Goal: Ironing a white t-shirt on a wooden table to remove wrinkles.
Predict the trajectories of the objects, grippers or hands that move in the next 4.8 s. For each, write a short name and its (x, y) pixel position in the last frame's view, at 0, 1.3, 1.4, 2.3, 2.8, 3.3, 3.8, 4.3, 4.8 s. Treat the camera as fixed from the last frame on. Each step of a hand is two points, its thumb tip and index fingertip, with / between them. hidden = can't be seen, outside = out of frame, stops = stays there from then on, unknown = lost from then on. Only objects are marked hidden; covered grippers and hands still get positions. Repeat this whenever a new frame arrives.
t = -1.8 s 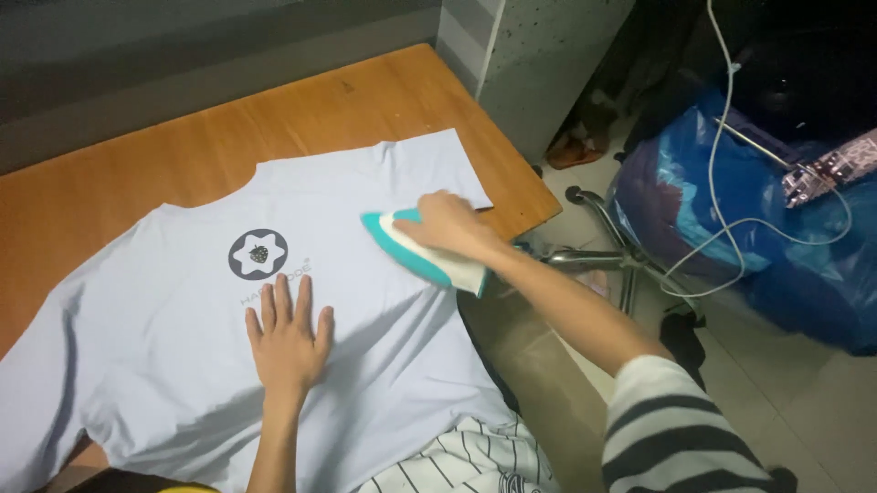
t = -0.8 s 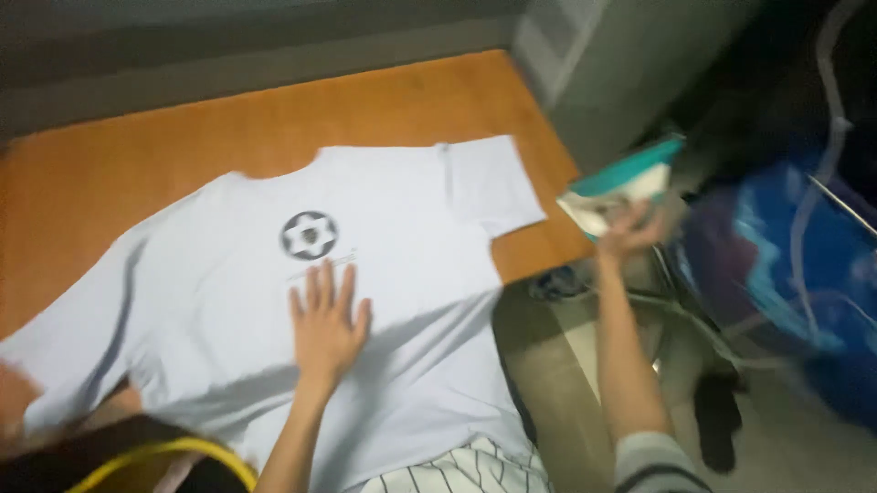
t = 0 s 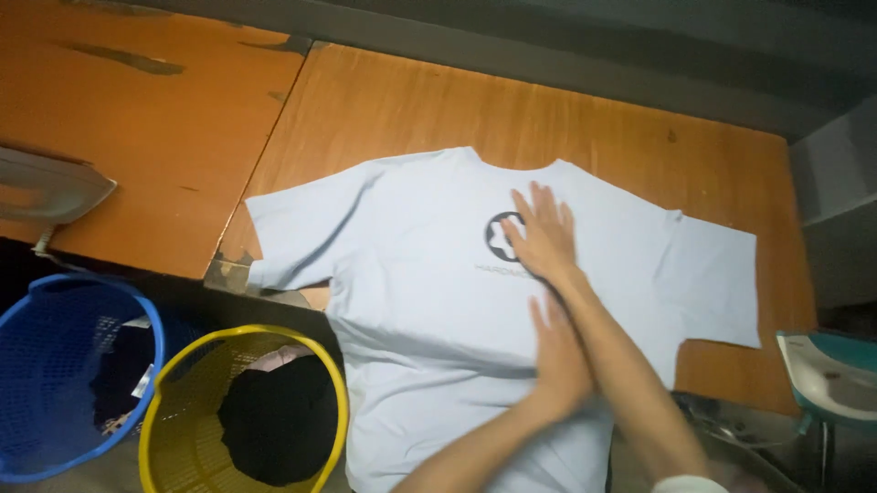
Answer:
teal and white iron: (836, 377) (836, 377) (836, 377) (591, 314) (477, 218) (519, 207) (538, 215) (536, 206) (489, 227)
white t-shirt with logo: (491, 310) (549, 323) (534, 315) stops
left hand: (600, 349)/(587, 300) (385, 217)/(372, 179) (387, 215)/(372, 178) (405, 217)/(403, 185) (426, 193)/(429, 164) (441, 166)/(448, 142) (443, 165)/(450, 142) (442, 172)/(445, 147) (334, 203)/(335, 177)
right hand: (505, 223)/(515, 193) (733, 401)/(723, 405) outside (593, 278)/(595, 248) (461, 163)/(466, 155) (506, 155)/(513, 145) (531, 158)/(539, 155) (535, 150)/(547, 145) (454, 205)/(460, 179)

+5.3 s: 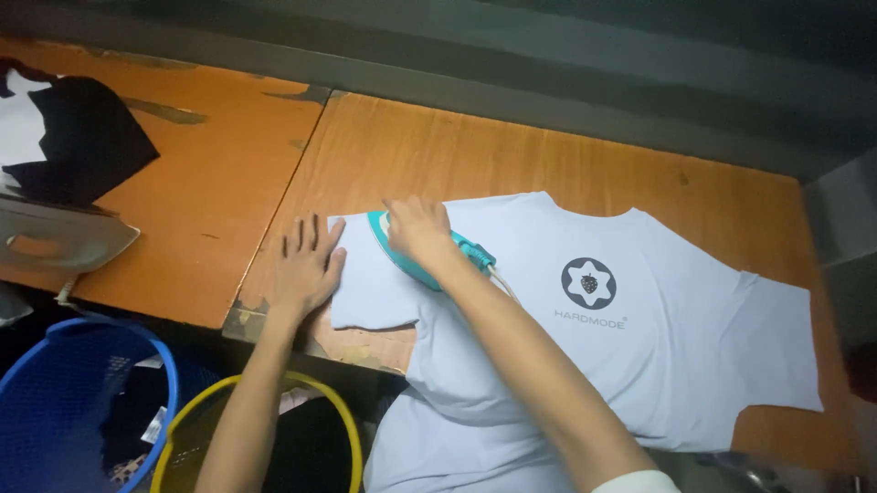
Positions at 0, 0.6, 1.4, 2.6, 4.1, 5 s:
teal and white iron: (428, 251) (416, 253) (412, 277) (445, 274) (428, 241) (531, 336)
left hand: (344, 251)/(342, 223) (332, 245)/(340, 218) (343, 244)/(341, 218) (340, 250)/(339, 225) (347, 277)/(351, 244) (446, 356)/(447, 326)
right hand: (387, 228)/(394, 219) (369, 239)/(380, 223) (373, 292)/(375, 260) (395, 260)/(433, 249) (367, 225)/(396, 217) (519, 318)/(536, 332)

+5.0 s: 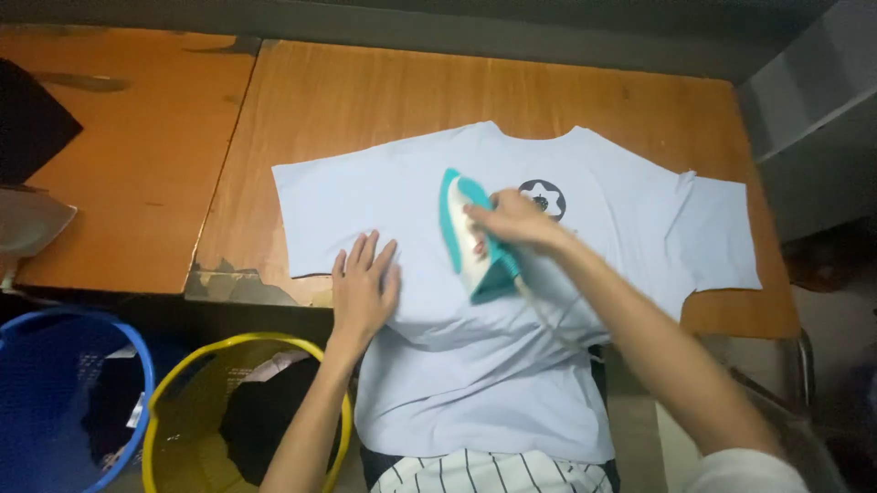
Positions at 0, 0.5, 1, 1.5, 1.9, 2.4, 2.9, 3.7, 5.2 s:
teal and white iron: (476, 238) (433, 256) (430, 251) (440, 249) (674, 314) (840, 323) (820, 289) (817, 310) (817, 310)
white t-shirt with logo: (510, 281) (510, 281) (510, 281) (510, 281) (510, 281) (510, 281) (510, 281) (517, 247) (521, 279)
left hand: (399, 270)/(397, 243) (381, 272)/(386, 247) (383, 276)/(388, 248) (399, 283)/(402, 255) (405, 279)/(408, 254) (412, 281)/(414, 253) (413, 276)/(414, 249) (427, 172)/(418, 148) (380, 470)/(379, 465)
right hand: (458, 216)/(480, 233) (424, 225)/(423, 240) (429, 225)/(424, 243) (455, 234)/(458, 242) (770, 364)/(777, 340) outside (823, 307)/(868, 326) (642, 170)/(643, 154) (673, 464)/(675, 451)

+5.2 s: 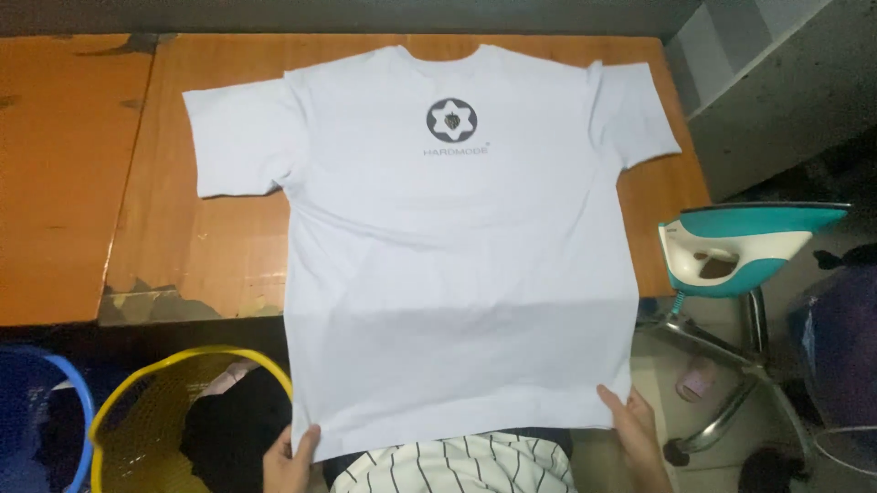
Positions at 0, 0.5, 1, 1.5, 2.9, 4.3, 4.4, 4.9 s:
teal and white iron: (740, 248) (740, 248) (711, 177) (467, 171) (493, 352) (602, 232) (604, 233) (620, 246)
left hand: (316, 427)/(317, 425) (321, 356)/(301, 331) (411, 141)/(417, 134) (393, 112)/(397, 97) (444, 127)/(445, 93) (443, 221)/(440, 194) (442, 220)/(438, 192) (439, 220)/(433, 192)
right hand: (599, 387)/(604, 378) (701, 293)/(760, 290) (703, 168)/(746, 163) (422, 160)/(447, 134) (454, 361)/(477, 326) (607, 173)/(610, 158) (606, 175)/(609, 161) (629, 192)/(629, 181)

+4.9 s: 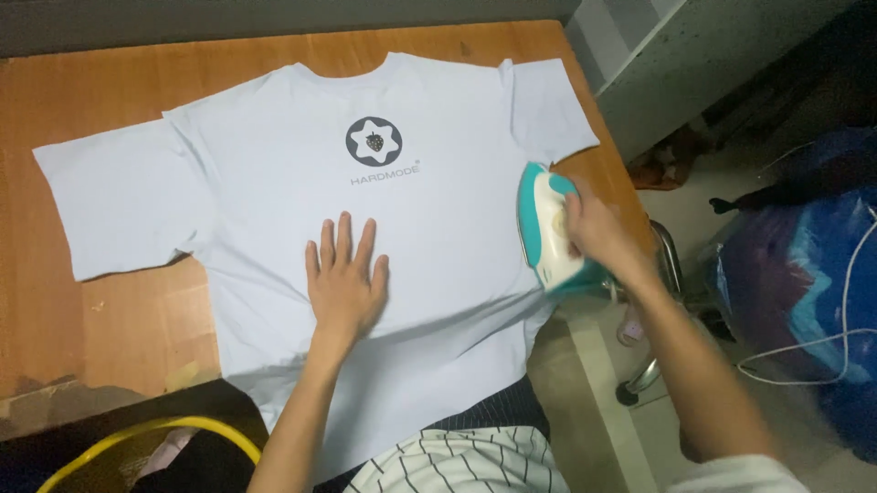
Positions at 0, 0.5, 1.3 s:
teal and white iron: (556, 231) (580, 305) (528, 305)
left hand: (384, 257)/(371, 224) (376, 261)/(361, 228) (308, 258)/(296, 222)
right hand: (565, 198)/(563, 184) (588, 282)/(588, 256) (521, 278)/(530, 255)

